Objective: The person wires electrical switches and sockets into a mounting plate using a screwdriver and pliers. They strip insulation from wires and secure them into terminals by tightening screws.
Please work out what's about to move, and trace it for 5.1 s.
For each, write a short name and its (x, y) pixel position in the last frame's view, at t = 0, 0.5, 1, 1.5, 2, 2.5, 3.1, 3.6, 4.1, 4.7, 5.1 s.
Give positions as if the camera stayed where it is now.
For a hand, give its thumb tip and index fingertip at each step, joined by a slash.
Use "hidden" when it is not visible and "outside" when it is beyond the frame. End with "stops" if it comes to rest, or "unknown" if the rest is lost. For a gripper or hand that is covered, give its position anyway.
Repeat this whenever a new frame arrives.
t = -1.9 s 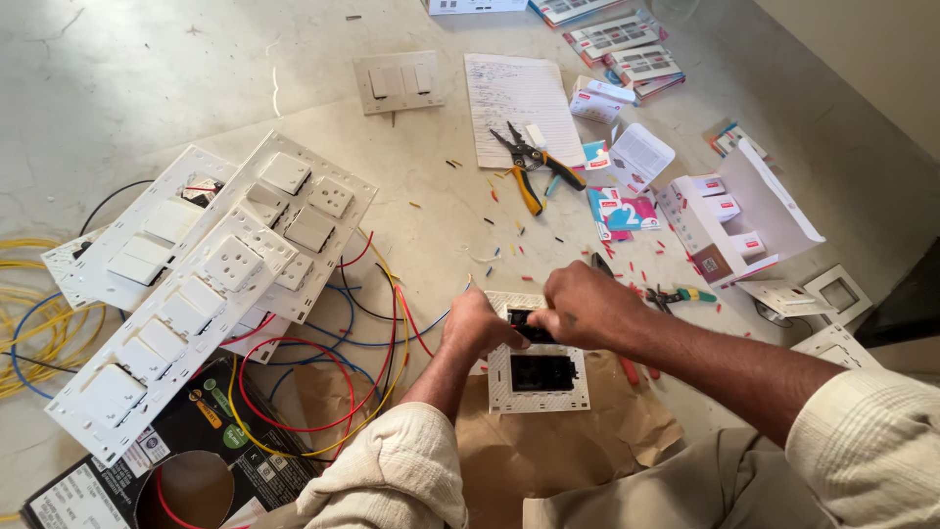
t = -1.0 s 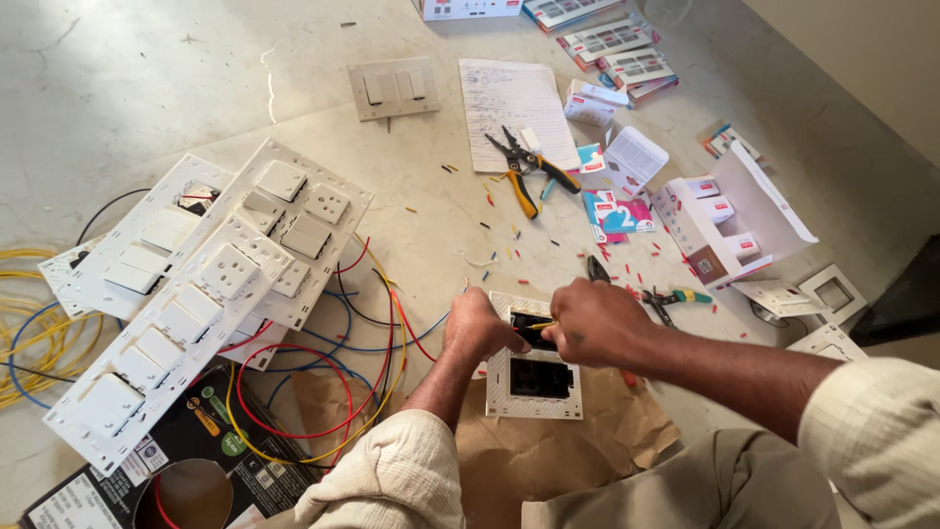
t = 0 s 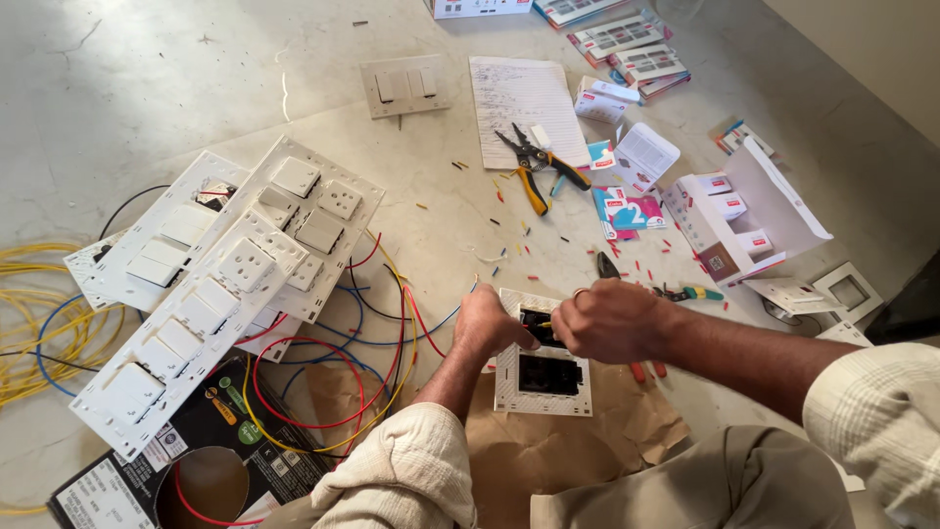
yellow screwdriver: (548, 323) (544, 324) (544, 327) (543, 323) hidden hidden hidden (541, 327) (552, 333) (553, 335) (561, 304)
left hand: (533, 349)/(497, 313) (530, 349)/(496, 313) (531, 350)/(494, 316) (529, 350)/(496, 319) (530, 348)/(498, 324) (532, 348)/(501, 321) (533, 348)/(497, 327) (530, 355)/(492, 341) (532, 355)/(493, 351) stops
right hand: (578, 327)/(585, 316) (551, 325)/(578, 324) (577, 334)/(579, 325) (547, 325)/(571, 331) (572, 337)/(573, 338) (548, 319)/(570, 321) (547, 325)/(569, 323) (627, 325)/(637, 317) (647, 346)/(655, 332) (592, 316)/(595, 285) (547, 316)/(549, 290)

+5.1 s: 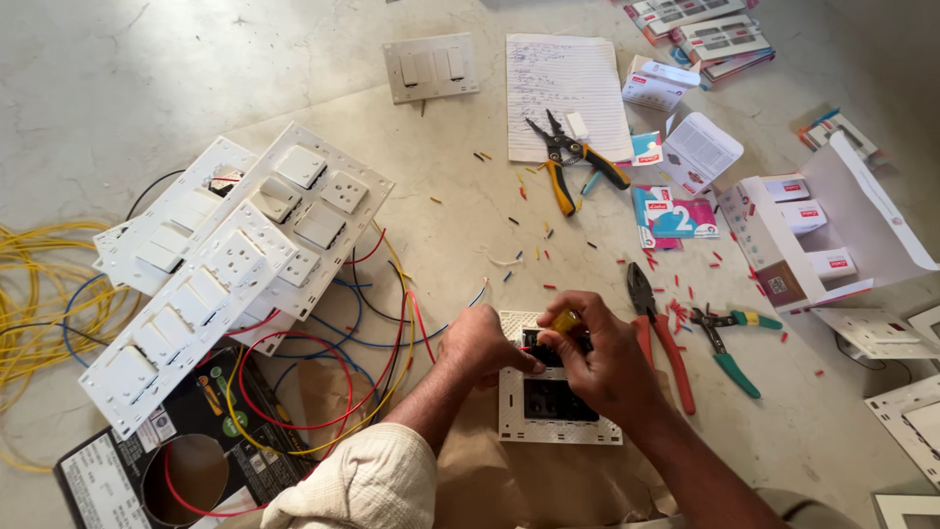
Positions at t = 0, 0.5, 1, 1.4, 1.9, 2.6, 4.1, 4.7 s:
white square switch plate with black modules: (557, 381) (556, 386) (556, 388) (552, 384) (549, 381) (537, 341) (536, 351) (527, 348)
yellow screwdriver: (562, 323) (550, 333) hidden hidden hidden (614, 381) (651, 387) (651, 387)
red-handled pliers: (654, 331) (654, 331) (654, 331) (654, 331) (654, 331) (654, 331) (654, 331) (643, 314)
left hand: (536, 372)/(496, 359) (533, 373)/(526, 308) (545, 370)/(501, 326) (537, 377)/(505, 342) (536, 374)/(503, 332) (495, 345)/(466, 312) (513, 340)/(516, 332) (513, 330)/(515, 321)
right hand: (546, 336)/(550, 306) (553, 336)/(551, 312) (567, 357)/(574, 353) (562, 360)/(562, 351) (573, 369)/(575, 365) (607, 373)/(625, 342) (579, 337)/(595, 292) (618, 321)/(615, 320)

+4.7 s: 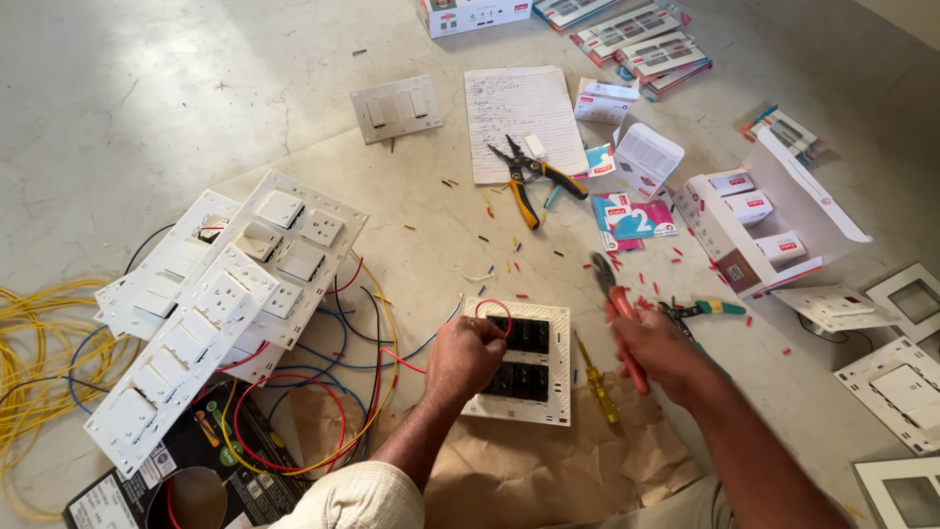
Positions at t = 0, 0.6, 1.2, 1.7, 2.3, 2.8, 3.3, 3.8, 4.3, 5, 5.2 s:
red-handled pliers: (620, 316) (564, 370) (549, 366) (546, 366) (543, 365) (583, 348) (587, 344) (566, 371) (551, 359) stops
long red wire: (344, 420) (347, 418) (345, 420) (343, 424) (340, 428) (344, 431) (339, 394) (346, 418) stops
left hand: (498, 344)/(499, 336) (503, 336)/(502, 336) (506, 340)/(506, 338) (503, 336)/(503, 334) (503, 328)/(500, 329) (471, 340)/(465, 339) (492, 360)/(501, 328) (517, 323)/(505, 324) (517, 324)/(508, 323) (523, 325)/(513, 330) (533, 357)/(510, 346)
right hand: (604, 327)/(604, 327) (581, 412)/(587, 418) (555, 394)/(561, 394) (553, 401)/(563, 401) (535, 387)/(558, 412) (568, 359)/(565, 367) (575, 361)/(574, 376) (561, 389)/(554, 394) (552, 389)/(564, 394) (554, 387)/(573, 392) (548, 388)/(561, 409)

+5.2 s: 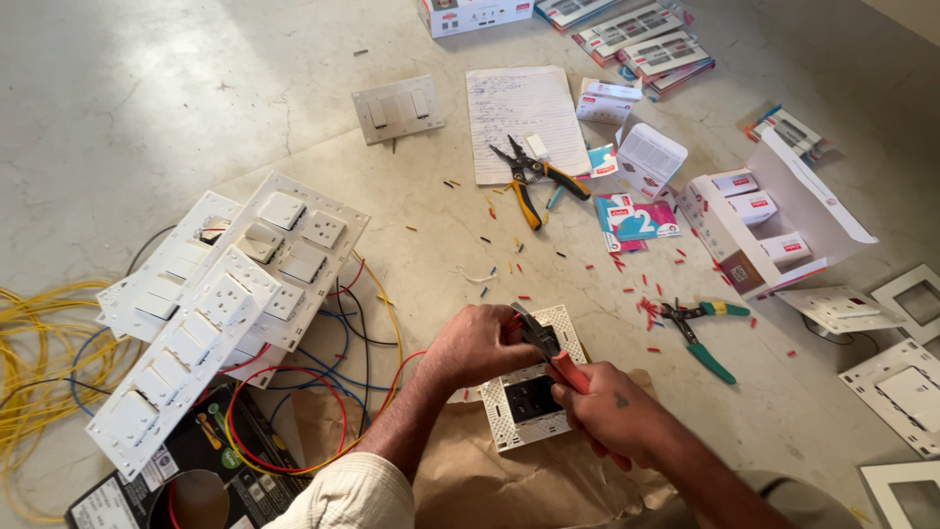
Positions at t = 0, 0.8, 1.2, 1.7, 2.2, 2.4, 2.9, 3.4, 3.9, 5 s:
red-handled pliers: (558, 361) (561, 375) (571, 356) (563, 352) (549, 344) (550, 339) (550, 342) (549, 339) (553, 336) (556, 346)
long red wire: (344, 414) (341, 409) (346, 415) (340, 389) (358, 420) stops
left hand: (534, 358)/(511, 347) (537, 359)/(494, 358) (506, 336)/(494, 338) (480, 321)/(497, 285) (517, 340)/(525, 342) (514, 320)/(520, 322) (513, 316)/(509, 315) (510, 305)/(513, 315) (506, 308)/(520, 313) (539, 322)/(496, 338)
right hand: (549, 389)/(562, 410) (550, 391)/(548, 416) (555, 365)/(548, 378) (558, 375)/(549, 372) (563, 372)/(560, 328) (561, 368)/(566, 365) (553, 371)/(554, 363) (545, 365)/(549, 366) (551, 360)/(562, 356) (549, 363)/(539, 394)

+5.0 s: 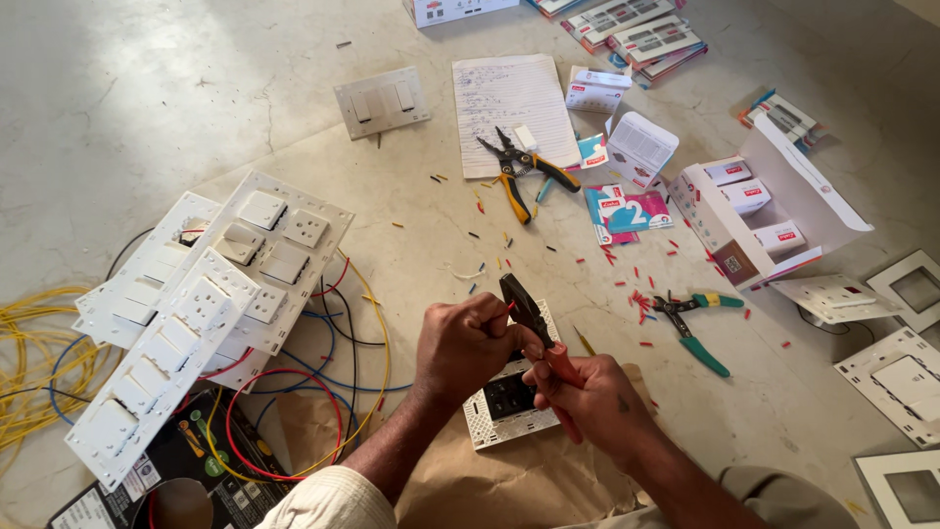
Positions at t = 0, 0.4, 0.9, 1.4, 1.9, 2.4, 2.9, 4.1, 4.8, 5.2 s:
red-handled pliers: (546, 345) (557, 368) (590, 334) (572, 332) stops
long red wire: (339, 420) (340, 424) (329, 397) (332, 410) (341, 430) (339, 421) stops
left hand: (528, 322)/(483, 340) (522, 295)/(491, 325) (482, 306)/(470, 312) (473, 322)/(472, 314) (485, 347)/(486, 339) (481, 354)/(490, 349) (495, 349)/(503, 343) (494, 340)/(504, 334) stops
right hand: (538, 363)/(530, 395) (545, 347)/(519, 370) (581, 361)/(606, 365) (503, 380)/(508, 336) (490, 370)/(487, 360) (507, 350)/(503, 335) (521, 351)/(519, 367) (523, 350)/(518, 328) (524, 352)/(521, 331) (523, 347)/(515, 351)

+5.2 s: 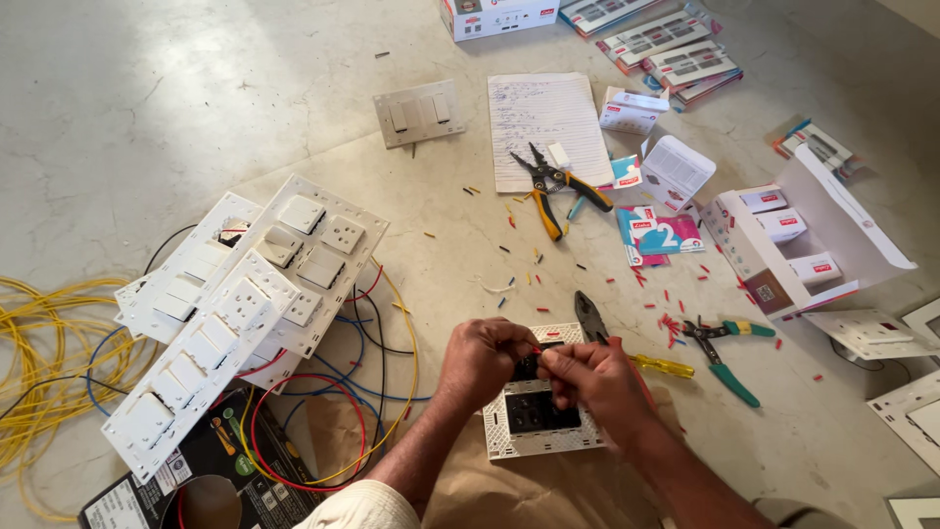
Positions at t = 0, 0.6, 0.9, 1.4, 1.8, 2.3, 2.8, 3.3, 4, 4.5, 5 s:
yellow screwdriver: (661, 364) (661, 364) (661, 364) (661, 364) (645, 363) (664, 340) (570, 342) (562, 345) hidden hidden hidden
left hand: (521, 348)/(532, 341) (526, 347)/(533, 342) (525, 344)/(532, 338) (527, 348)/(534, 341) (512, 347)/(520, 337) (495, 354)/(512, 347) (499, 354)/(511, 346) stops
right hand: (550, 356)/(541, 360) (552, 353)/(557, 353) (549, 360)/(551, 341) (564, 356)/(556, 365) (640, 374)/(645, 353) (659, 349)/(676, 338) (560, 342)/(568, 332) (554, 340)/(567, 341) (533, 355)/(549, 345) (530, 345)/(535, 335) (530, 345)/(535, 337)

